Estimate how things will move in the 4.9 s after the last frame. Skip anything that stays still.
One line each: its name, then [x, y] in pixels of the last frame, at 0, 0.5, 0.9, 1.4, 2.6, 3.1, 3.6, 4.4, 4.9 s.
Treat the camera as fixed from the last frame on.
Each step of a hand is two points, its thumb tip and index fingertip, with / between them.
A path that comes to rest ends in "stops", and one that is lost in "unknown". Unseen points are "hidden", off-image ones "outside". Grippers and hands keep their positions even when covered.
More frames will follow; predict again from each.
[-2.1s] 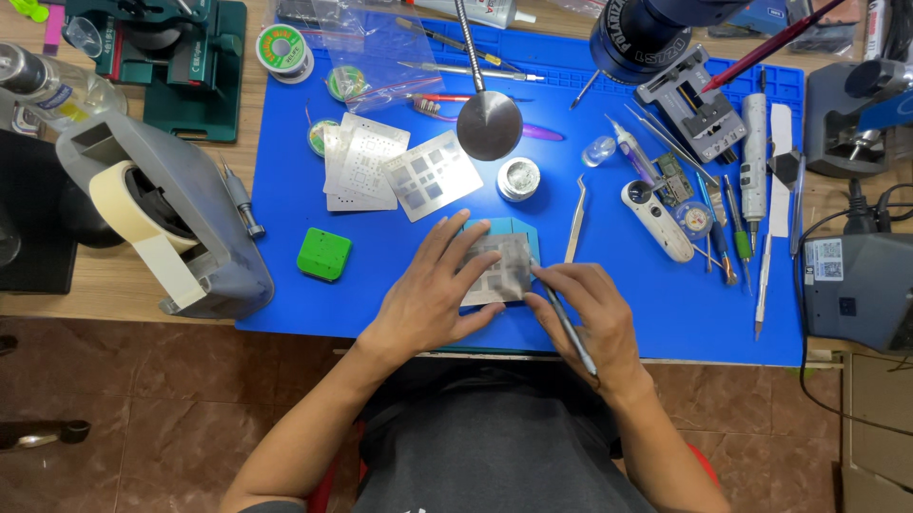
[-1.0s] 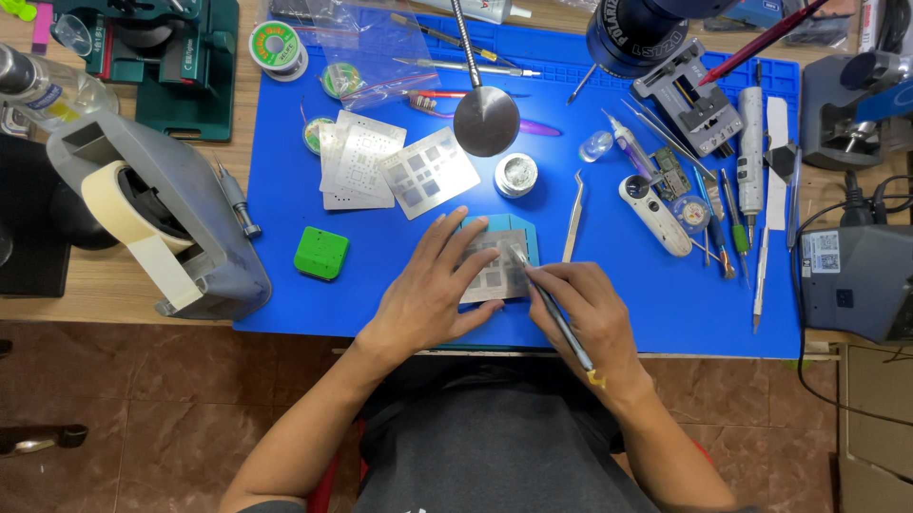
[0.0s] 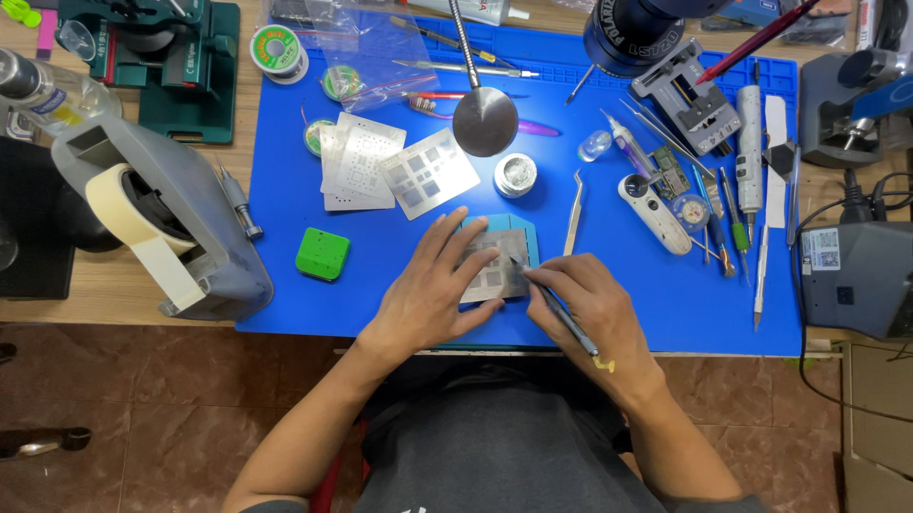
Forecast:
grey-handled metal spatula knife: [555, 306] [530, 331] [545, 338] [556, 310] [557, 305] [560, 308] [558, 306] [536, 324] [550, 306]
right hand: [528, 282]/[525, 280] [516, 298]/[513, 282] [525, 306]/[521, 294] [526, 288]/[529, 279] [525, 281]/[523, 279] [525, 280]/[527, 280] [525, 277]/[526, 279] [518, 287]/[522, 282] [529, 278]/[527, 273]

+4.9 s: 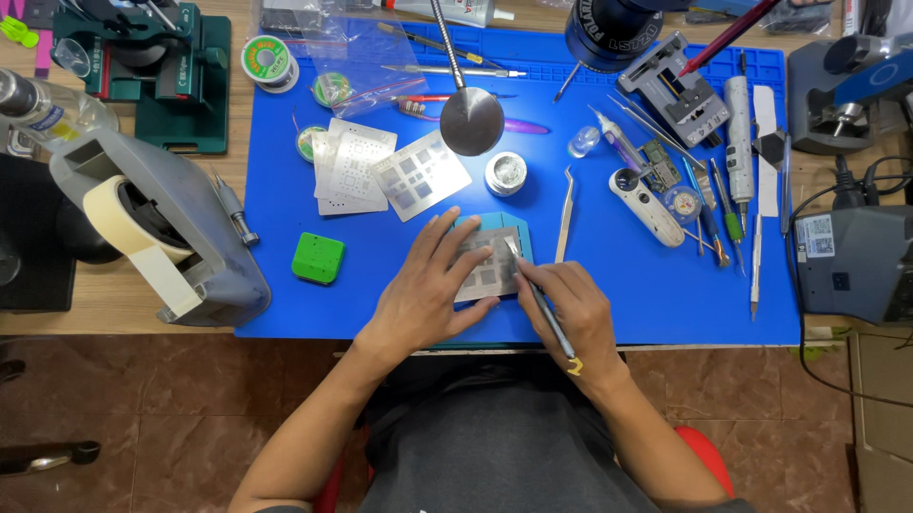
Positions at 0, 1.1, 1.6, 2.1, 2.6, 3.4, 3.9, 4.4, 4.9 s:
grey-handled metal spatula knife: [541, 301] [533, 313] [534, 315] [534, 313] [567, 306] [565, 270] [557, 277] [558, 288] [597, 221]
right hand: [519, 274]/[517, 270] [517, 290]/[514, 275] [517, 289]/[515, 281] [508, 284]/[510, 286] [538, 267]/[524, 259] [534, 255]/[533, 253] [527, 258]/[525, 254] [528, 259]/[527, 266] [558, 203]/[558, 190]

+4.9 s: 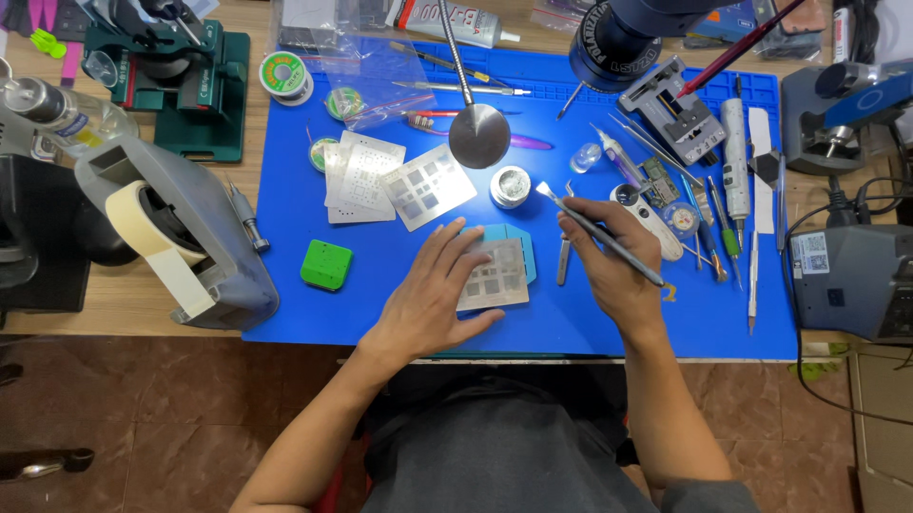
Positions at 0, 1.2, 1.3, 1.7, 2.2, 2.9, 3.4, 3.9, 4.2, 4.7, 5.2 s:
grey-handled metal spatula knife: [601, 234] [582, 212] [585, 210] [581, 199] [585, 198] [568, 206] [570, 207] [563, 212] [568, 210] [576, 206] [575, 207]
left hand: [505, 310]/[491, 258] [521, 212]/[490, 177] [520, 211]/[490, 179] [519, 211]/[490, 177] [520, 211]/[489, 183] [519, 214]/[497, 170] stops
right hand: [563, 215]/[563, 204] [539, 192]/[538, 191] [543, 189]/[543, 189] [540, 183]/[538, 184] [542, 184]/[540, 188] [525, 191]/[529, 194] [522, 193]/[527, 195] [520, 199]/[520, 198] [523, 197]/[524, 196] [531, 195]/[531, 196] [531, 195]/[532, 196]

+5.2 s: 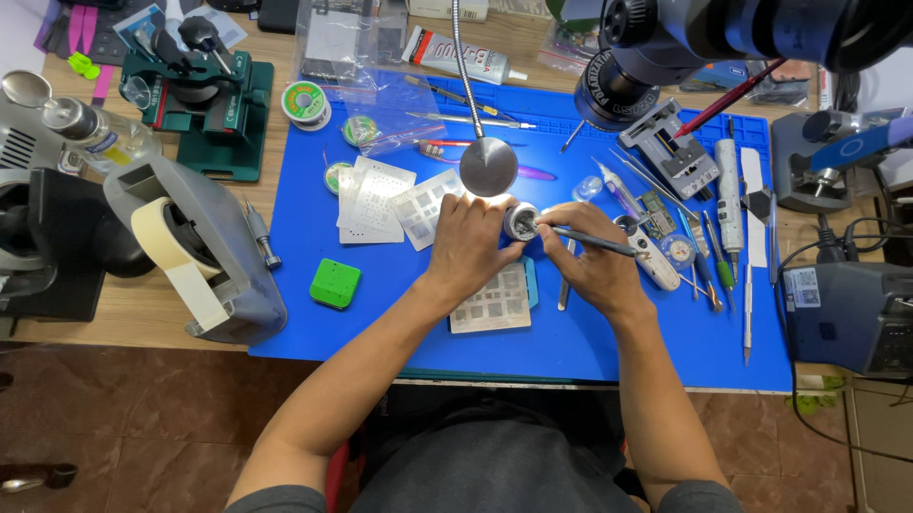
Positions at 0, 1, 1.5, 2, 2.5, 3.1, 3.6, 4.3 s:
grey-handled metal spatula knife: [579, 237] [593, 296] [568, 322] [542, 341] [548, 337] [545, 331] [546, 335] [534, 340]
left hand: [518, 245]/[511, 201] [477, 264]/[492, 256] [489, 300]/[489, 289] stops
right hand: [538, 223]/[539, 224] [553, 282]/[558, 280] [531, 300]/[534, 294] [519, 319]/[519, 307] [521, 316]/[521, 306] [523, 310]/[520, 301] [521, 315]/[521, 305] [513, 313]/[514, 303]

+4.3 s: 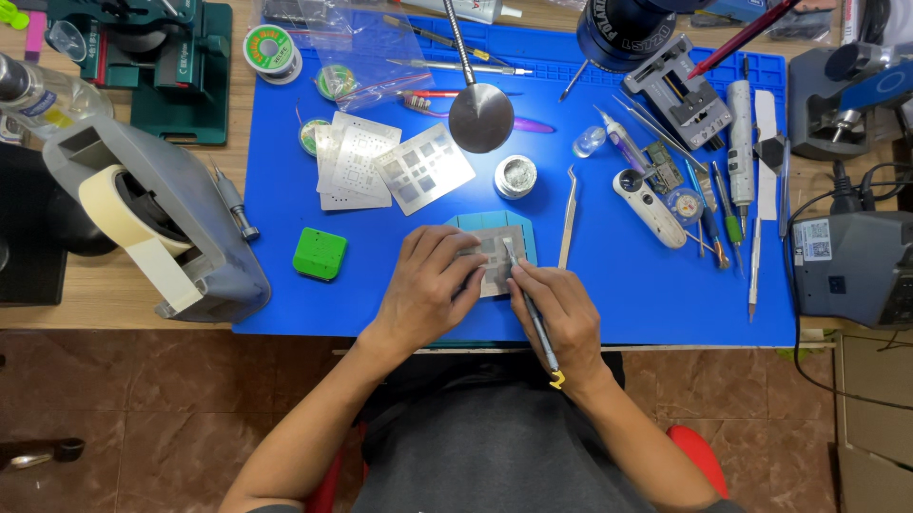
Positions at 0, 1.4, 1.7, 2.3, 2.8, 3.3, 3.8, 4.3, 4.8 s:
grey-handled metal spatula knife: [531, 306] [544, 292] [549, 292] [549, 293] [550, 294] [541, 312] [547, 295] stops
right hand: [509, 279]/[509, 268] [520, 264]/[515, 262] [522, 266]/[518, 265] [524, 265]/[522, 265] [526, 264]/[522, 264] [520, 278]/[519, 274] [522, 267]/[521, 265] stops

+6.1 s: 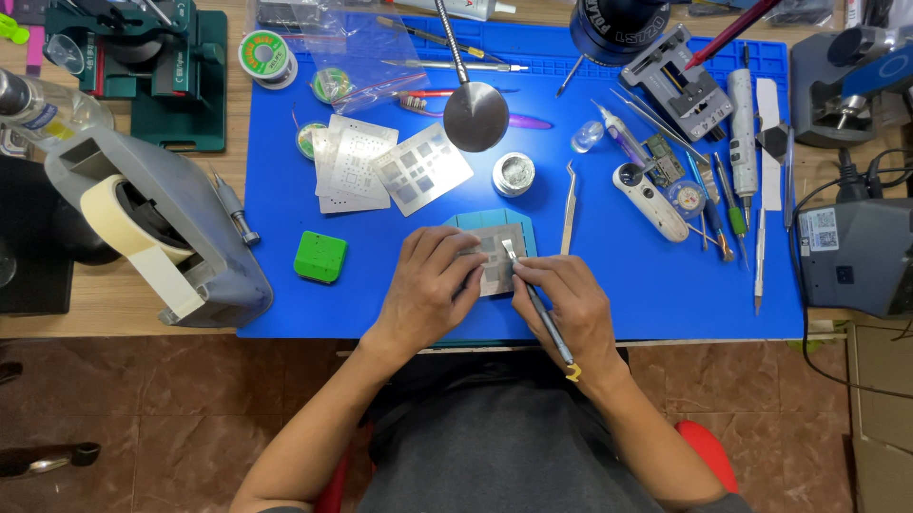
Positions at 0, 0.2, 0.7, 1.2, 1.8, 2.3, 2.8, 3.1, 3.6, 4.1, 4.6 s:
grey-handled metal spatula knife: [538, 304] [533, 303] [547, 319] [544, 290] [560, 308] [545, 316] [560, 321] [550, 301] [550, 299] [552, 299] [608, 294]
right hand: [513, 273]/[515, 271] [511, 272]/[512, 270] [521, 286]/[523, 288] [517, 259]/[518, 262] [535, 275]/[531, 273] [522, 281]/[522, 277] [535, 285]/[533, 285] [520, 273]/[524, 275] [519, 270]/[525, 272] [522, 268]/[527, 273] [579, 274]/[569, 253]

